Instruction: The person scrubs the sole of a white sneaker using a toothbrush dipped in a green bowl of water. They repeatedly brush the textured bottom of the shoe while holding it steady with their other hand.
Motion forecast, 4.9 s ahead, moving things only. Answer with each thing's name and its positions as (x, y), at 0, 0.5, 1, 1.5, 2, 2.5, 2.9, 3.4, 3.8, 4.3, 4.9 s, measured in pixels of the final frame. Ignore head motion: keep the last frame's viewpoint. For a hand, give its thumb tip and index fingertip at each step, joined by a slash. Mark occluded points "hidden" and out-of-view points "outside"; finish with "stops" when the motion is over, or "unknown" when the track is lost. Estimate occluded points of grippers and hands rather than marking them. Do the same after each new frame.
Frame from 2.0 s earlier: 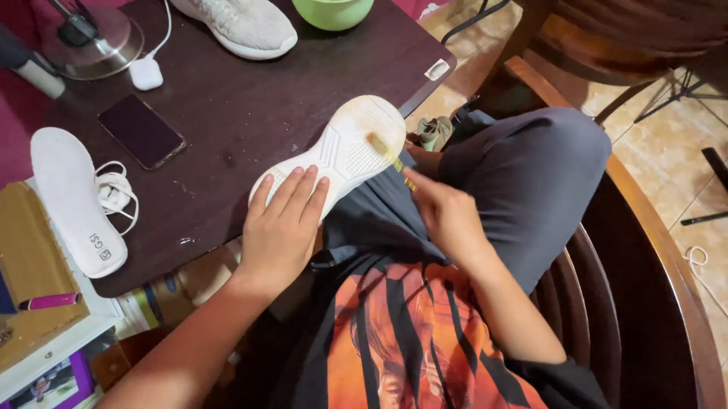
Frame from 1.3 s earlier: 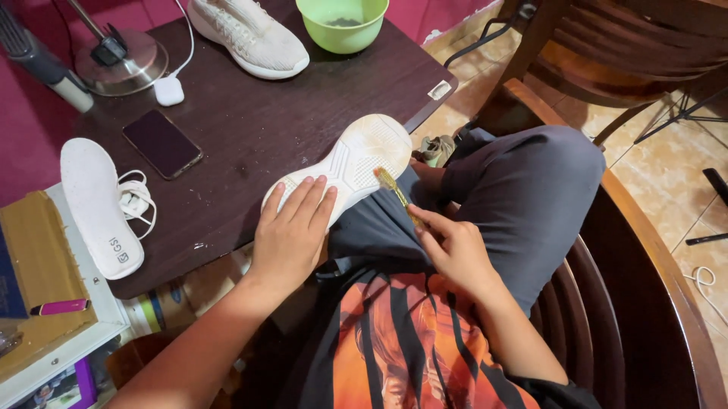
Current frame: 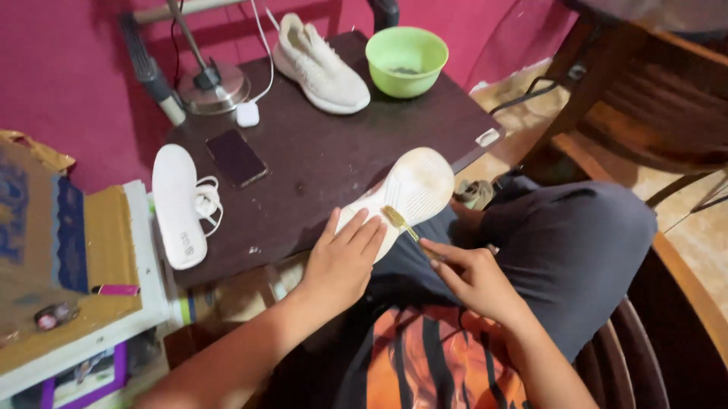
yellow toothbrush: (413, 234) (419, 220) (406, 202) (407, 196) (411, 198) (424, 212) (420, 213) (423, 225) (412, 217) (423, 236) (410, 211)
left hand: (371, 268)/(384, 227) (370, 270)/(385, 230) (370, 269)/(385, 229) (370, 247)/(386, 226) (366, 245)/(383, 221) (367, 246)/(382, 224) (366, 247)/(383, 223) (368, 250)/(385, 224) (371, 264)/(384, 227) (373, 258)/(387, 228) (378, 259)/(388, 223)
right hand: (437, 267)/(422, 245) (433, 251)/(421, 235) (416, 229)/(411, 218) (422, 219)/(414, 203) (431, 221)/(420, 205) (444, 237)/(432, 218) (441, 239)/(429, 219) (444, 252)/(431, 234) (434, 246)/(420, 227) (449, 265)/(432, 248) (432, 238)/(420, 219)

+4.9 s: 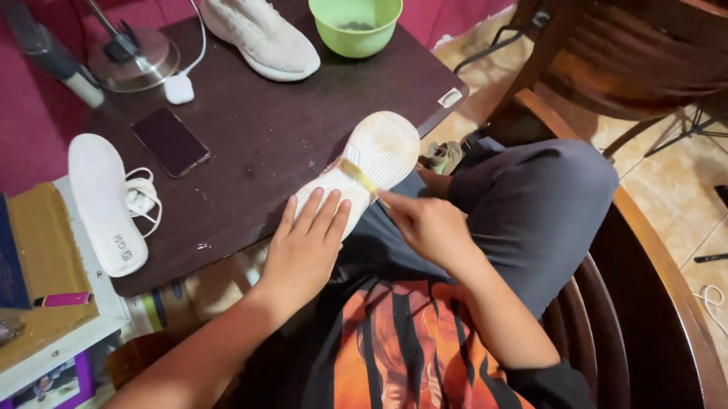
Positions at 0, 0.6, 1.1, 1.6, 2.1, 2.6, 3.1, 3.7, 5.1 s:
white sneaker with stained sole: (353, 177) (340, 174) (354, 165) (356, 168) (349, 164) (345, 166) (352, 167) (343, 167) (341, 167)
yellow toothbrush: (371, 187) (359, 168) (361, 170) (382, 168) (339, 177) (359, 188) (390, 170) (400, 185) (397, 199)
left hand: (341, 243)/(347, 204) (314, 226)/(334, 191) (328, 213)/(346, 190) (328, 219)/(349, 196) (327, 215)/(345, 197) (320, 211)/(339, 192) (324, 215)/(341, 200) (328, 208)/(338, 187) (325, 212)/(340, 187)
right hand: (396, 214)/(382, 196) (377, 194)/(362, 172) (381, 202)/(369, 179) (398, 194)/(388, 172) (361, 201)/(345, 180) (387, 221)/(374, 198) (410, 206)/(397, 179) (411, 217)/(403, 191) (406, 228)/(399, 203)

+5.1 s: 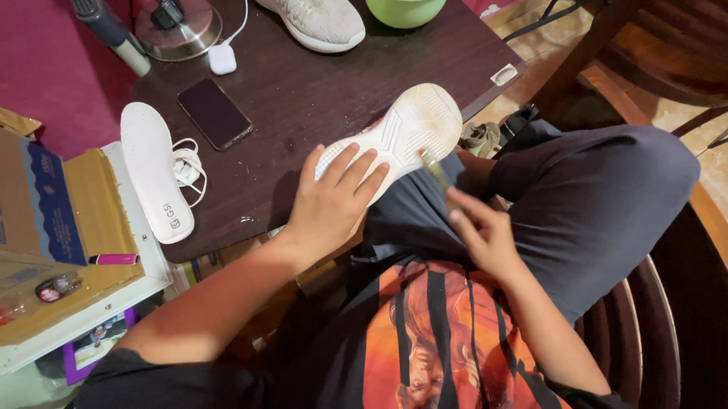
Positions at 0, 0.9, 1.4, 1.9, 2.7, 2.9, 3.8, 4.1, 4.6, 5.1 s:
white sneaker with stained sole: (388, 145) (386, 144) (386, 144) (384, 144) (366, 137) (368, 125) (374, 140) (384, 139) stops
yellow toothbrush: (441, 182) (420, 172) (423, 172) (435, 157) outside outside (427, 156) (451, 143) (453, 134) (443, 159)
left hand: (367, 192)/(385, 167) (369, 189)/(386, 170) (370, 187)/(386, 170) (371, 191)/(385, 171) (346, 212)/(362, 161) (345, 177)/(360, 153) (344, 205)/(371, 162) (359, 199)/(380, 163) stops
right hand: (449, 213)/(444, 186) (435, 202)/(428, 178) (439, 204)/(431, 179) (449, 189)/(442, 164) outside outside (456, 183)/(444, 163) (477, 174)/(464, 150) (470, 164)/(459, 143) (473, 194)/(457, 169)

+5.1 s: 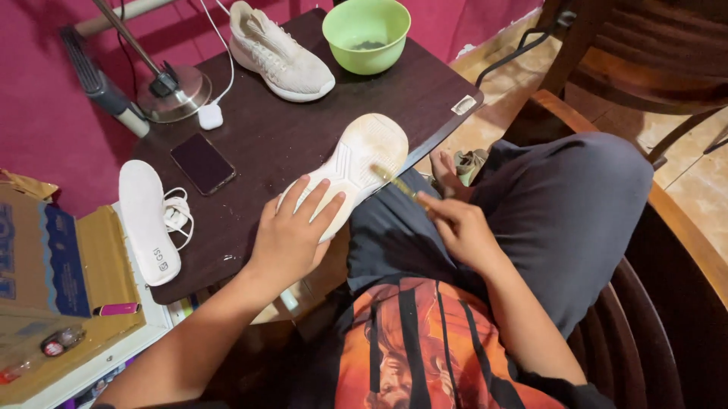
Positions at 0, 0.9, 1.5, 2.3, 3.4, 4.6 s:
yellow toothbrush: (404, 189) (391, 192) (390, 160) (407, 162) (382, 143) (404, 176)
right hand: (437, 219)/(418, 196) (419, 218)/(401, 202) (415, 182)/(402, 173) (432, 189)/(420, 171) (408, 169)/(396, 160) (433, 201)/(416, 184)

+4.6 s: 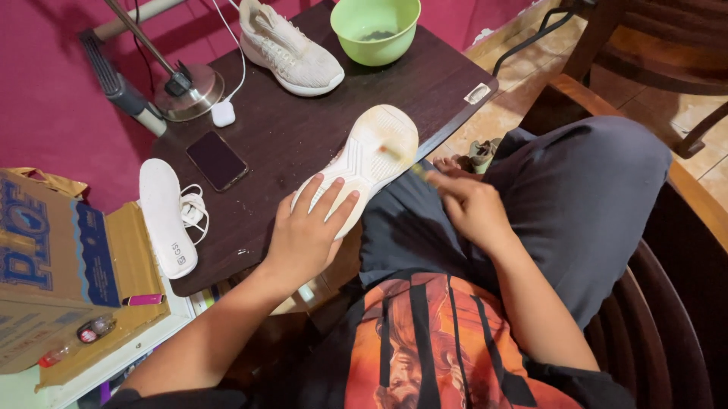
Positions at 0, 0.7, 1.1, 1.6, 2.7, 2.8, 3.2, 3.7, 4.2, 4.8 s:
yellow toothbrush: (415, 168) (428, 164) (410, 149) (379, 150) (418, 174) (420, 169) (422, 168) (415, 175) (416, 172) (416, 189)
right hand: (445, 193)/(427, 177) (450, 191)/(437, 173) (437, 176)/(418, 159) (400, 164)/(385, 151) (443, 200)/(430, 182) (445, 197)/(433, 178) (446, 194)/(434, 176) (440, 201)/(426, 185) (442, 200)/(430, 185) (443, 211)/(431, 193)

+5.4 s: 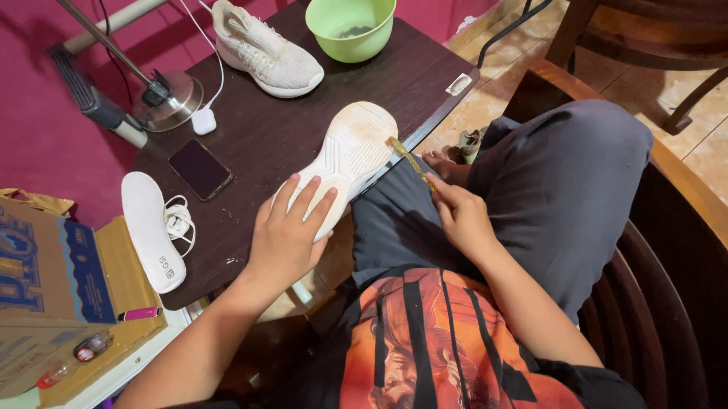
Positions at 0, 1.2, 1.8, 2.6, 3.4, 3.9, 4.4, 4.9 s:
yellow toothbrush: (414, 165) (402, 159) (382, 179) (377, 152) (376, 120) (431, 100) (400, 165) (388, 177)
right hand: (438, 197)/(426, 176) (429, 184)/(415, 166) (415, 195)/(390, 177) (407, 170)/(388, 155) (403, 142)/(387, 128) (448, 149)/(446, 120) (432, 192)/(413, 173) (417, 201)/(401, 192)

